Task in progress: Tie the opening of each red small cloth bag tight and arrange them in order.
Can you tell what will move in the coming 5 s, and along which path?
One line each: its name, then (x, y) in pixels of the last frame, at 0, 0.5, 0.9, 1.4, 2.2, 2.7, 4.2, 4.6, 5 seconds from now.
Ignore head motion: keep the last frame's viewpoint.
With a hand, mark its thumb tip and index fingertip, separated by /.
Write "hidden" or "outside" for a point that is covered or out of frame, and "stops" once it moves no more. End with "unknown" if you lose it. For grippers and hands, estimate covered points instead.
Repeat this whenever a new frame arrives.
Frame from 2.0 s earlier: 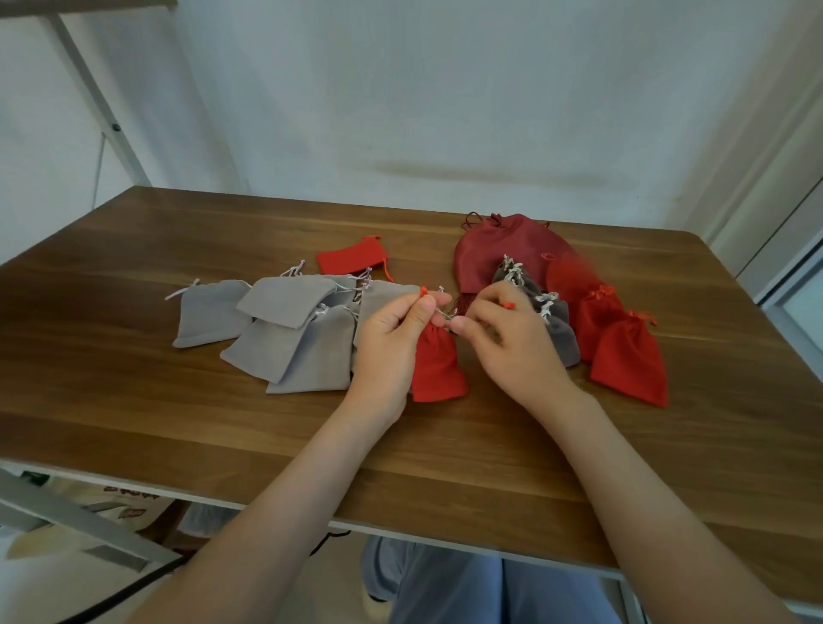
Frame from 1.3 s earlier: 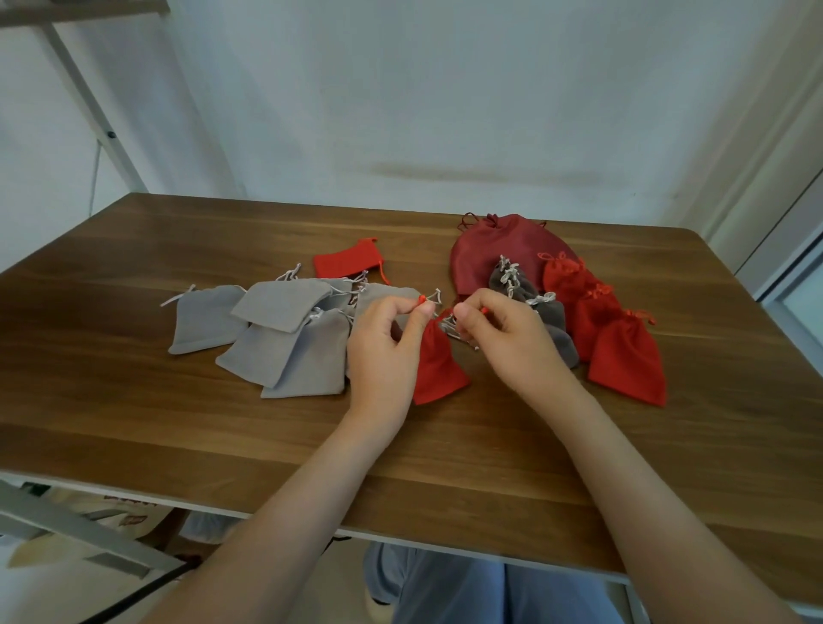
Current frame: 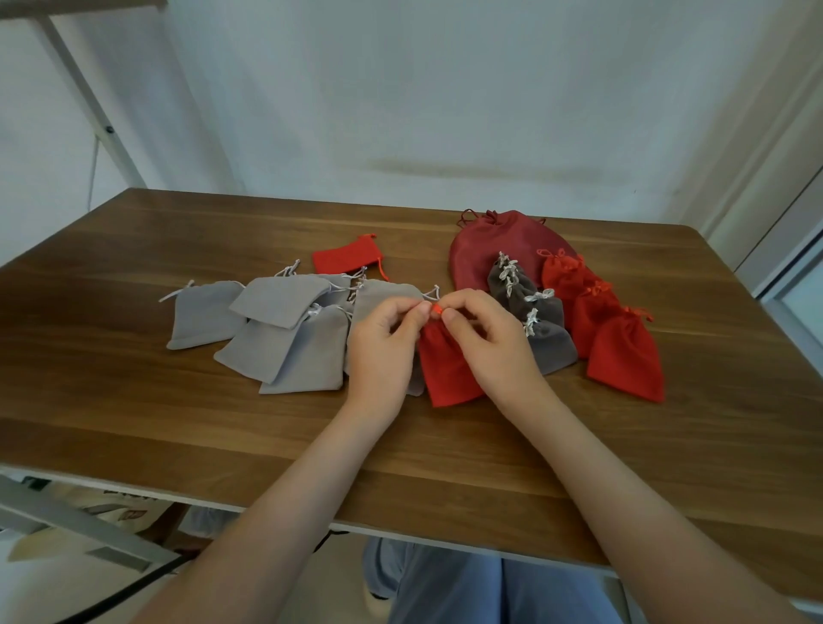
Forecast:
small red drawstring bag: (449, 368) (441, 370) (444, 373) (449, 365) (454, 369) (443, 373) (448, 392) (441, 386) (435, 390)
left hand: (423, 305)/(436, 304) (423, 306)/(438, 312) (435, 308)/(437, 322) (432, 309)/(444, 306) (439, 312)/(450, 322) (433, 306)/(444, 308) (421, 325)/(430, 305) (424, 332)/(426, 318) (413, 331)/(426, 320)
right hand: (446, 314)/(432, 316) (441, 320)/(436, 289) (440, 317)/(428, 301) (444, 312)/(442, 299) (450, 312)/(447, 311) (436, 324)/(427, 326) (433, 334)/(430, 349) (432, 330)/(417, 334) (430, 331)/(437, 341)

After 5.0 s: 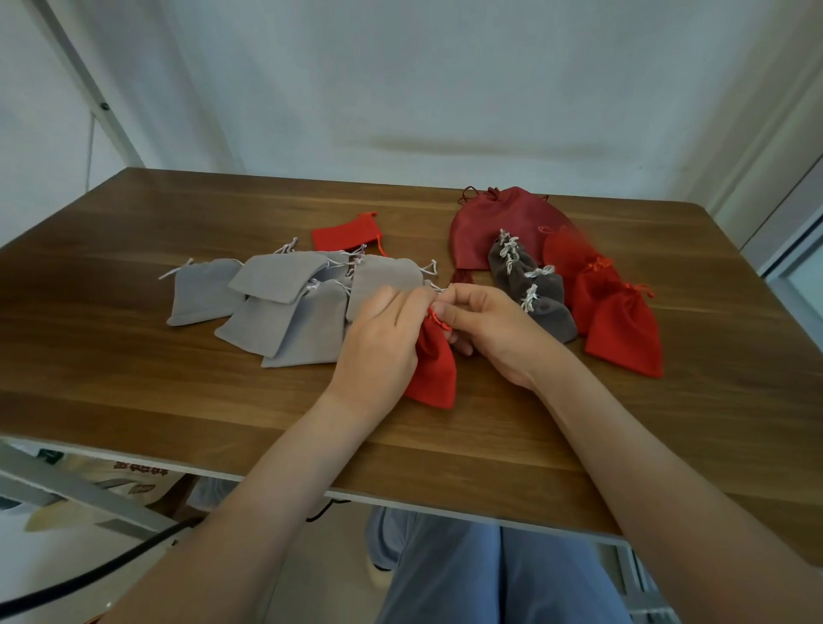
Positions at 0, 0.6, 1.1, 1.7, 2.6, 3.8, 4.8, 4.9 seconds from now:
small red drawstring bag: (433, 364) (436, 357) (441, 337) (616, 333) (647, 343) (658, 359) stops
small red drawstring bag: (347, 234) (347, 234) (347, 234) (347, 234) (347, 234) (347, 234) (316, 185) (334, 198)
left hand: (412, 307)/(424, 296) (417, 294)/(412, 305) (401, 292)/(401, 310) (568, 285)/(566, 293) (609, 334)/(597, 321) (376, 247)/(384, 247) (345, 225)/(349, 169) (348, 215)/(360, 158)
right hand: (429, 307)/(435, 317) (432, 299)/(432, 311) (449, 274)/(441, 292) (618, 308)/(616, 286) (668, 310)/(662, 304) (416, 250)/(409, 227) (366, 203)/(367, 191) (375, 215)/(374, 203)

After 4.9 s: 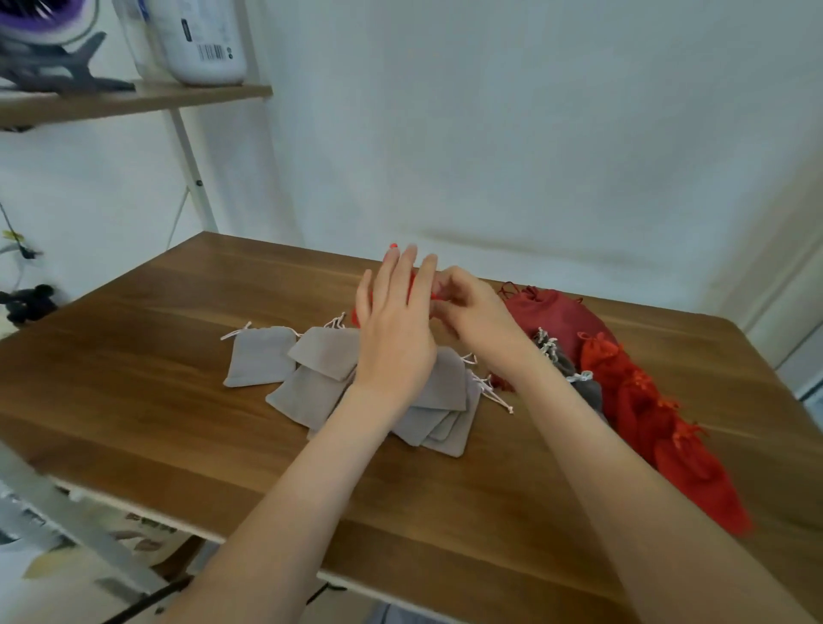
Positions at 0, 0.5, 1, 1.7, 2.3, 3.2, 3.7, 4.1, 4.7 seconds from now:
small red drawstring bag: (396, 292) (521, 470) (544, 509) (520, 509) (538, 525) (551, 530) (553, 505) (557, 502) (570, 522)
left hand: (408, 309)/(423, 261) (502, 377)/(489, 400) (503, 397)/(503, 440) (510, 412)/(512, 405) (527, 414)/(531, 410) (539, 407)/(541, 403) (547, 422)/(558, 428) (556, 425)/(565, 439) (590, 455)/(596, 449)
right hand: (429, 308)/(431, 299) (538, 414)/(532, 375) (591, 440)/(583, 383) (524, 441)/(525, 448) (539, 425)/(530, 433) (543, 432)/(535, 427) (572, 423)/(569, 411) (570, 421)/(563, 423) (586, 415)/(574, 430)

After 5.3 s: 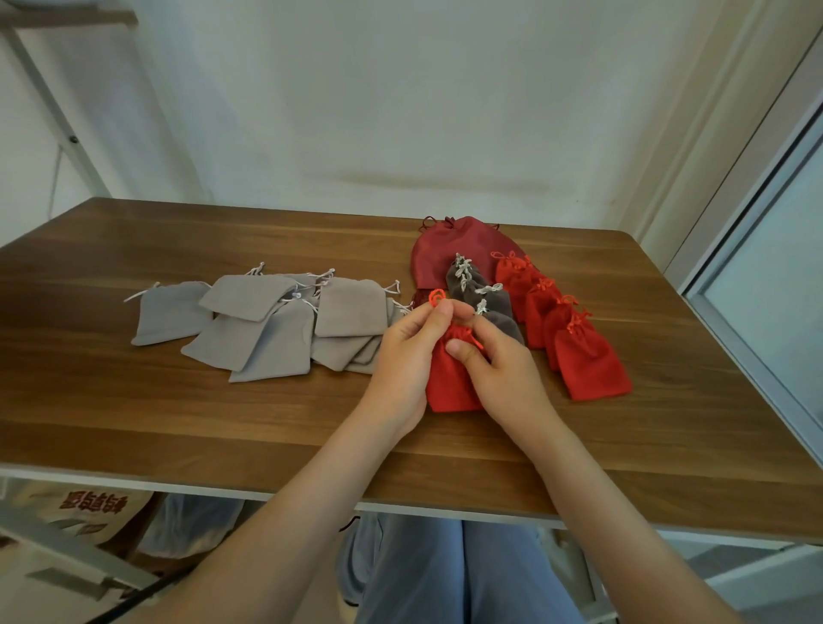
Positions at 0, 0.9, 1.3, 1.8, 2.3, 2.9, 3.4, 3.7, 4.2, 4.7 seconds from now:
small red drawstring bag: (453, 376) (462, 382) (460, 384) (458, 391) (466, 395) (472, 390) (465, 399) (461, 386) (450, 387) (470, 384)
left hand: (451, 305)/(474, 315) (446, 313)/(452, 312) (444, 315)/(448, 316) (452, 324)/(453, 325) (463, 326)/(463, 340) (464, 323)/(471, 325) (470, 329)/(480, 338) (458, 316)/(469, 318) (452, 311)/(463, 311) (466, 316)/(474, 315)
right hand: (445, 342)/(437, 316) (489, 309)/(485, 337) (471, 324)/(454, 326) (463, 338)/(466, 317) (466, 337)/(474, 312) (470, 335)/(461, 329) (481, 329)/(473, 325) (460, 335)/(450, 327) (457, 335)/(457, 343) (467, 329)/(460, 344)

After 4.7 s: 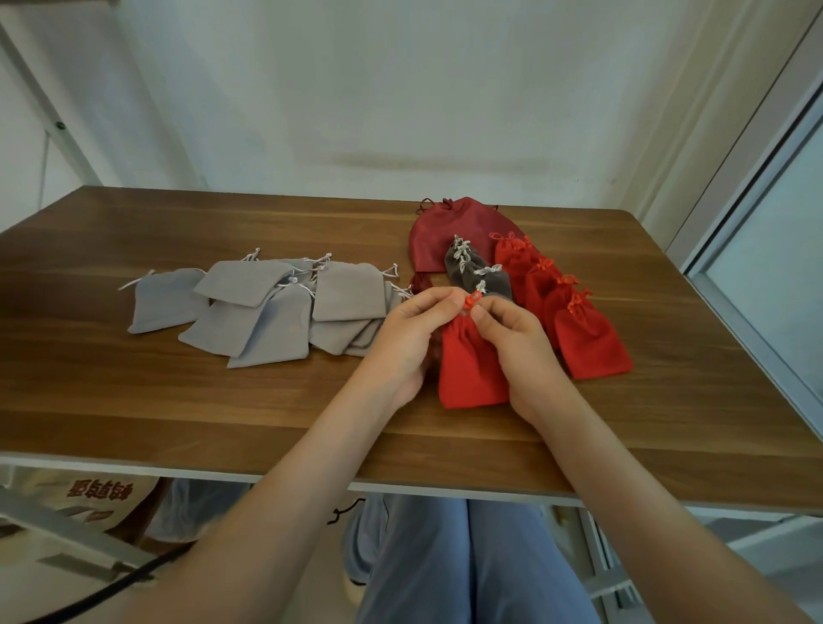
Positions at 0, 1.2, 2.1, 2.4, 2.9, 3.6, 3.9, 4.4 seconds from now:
small red drawstring bag: (469, 365) (449, 382) (439, 387) (433, 387) (432, 384) (444, 349) (450, 353) (622, 358)
left hand: (465, 297)/(473, 295) (428, 323)/(427, 334) (433, 325)/(441, 318) (434, 317)/(429, 300) (435, 313)/(427, 320) (418, 310)/(416, 326) (427, 297)/(423, 308) (528, 324)/(526, 344)
right hand: (466, 310)/(459, 325) (450, 320)/(438, 327) (449, 319)/(447, 329) (447, 319)/(442, 332) (448, 317)/(445, 330) (467, 301)/(460, 316) (446, 324)/(455, 292) (611, 328)/(612, 306)

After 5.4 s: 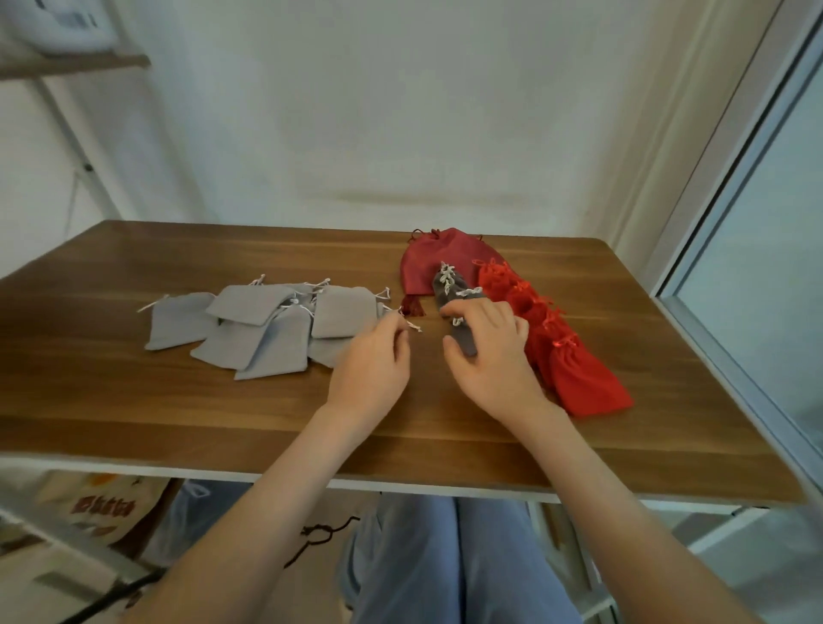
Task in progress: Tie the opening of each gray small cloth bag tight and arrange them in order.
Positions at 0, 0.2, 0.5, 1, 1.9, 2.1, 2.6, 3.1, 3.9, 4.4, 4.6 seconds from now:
small light gray drawstring bag: (248, 302) (248, 302) (248, 302) (254, 303) (394, 358) (400, 360) (394, 369) (418, 362) (402, 387) (419, 382) (421, 372)
left hand: (404, 329)/(409, 331) (325, 332)/(333, 302) (279, 328)/(283, 295) (268, 305)/(272, 302) (371, 309)/(383, 295) (369, 306)/(374, 324) (353, 299)/(357, 328) (362, 301)/(360, 321) (376, 304)/(385, 296) (392, 303)/(391, 310) (402, 304)/(405, 323)
right hand: (447, 338)/(439, 313) (405, 342)/(394, 315) (360, 347)/(346, 309) (336, 348)/(332, 324) (390, 325)/(387, 317) (396, 312)/(386, 323) (423, 304)/(401, 314) (464, 283)/(464, 260) (385, 347)/(383, 345) (406, 315)/(402, 318) (412, 307)/(407, 307)

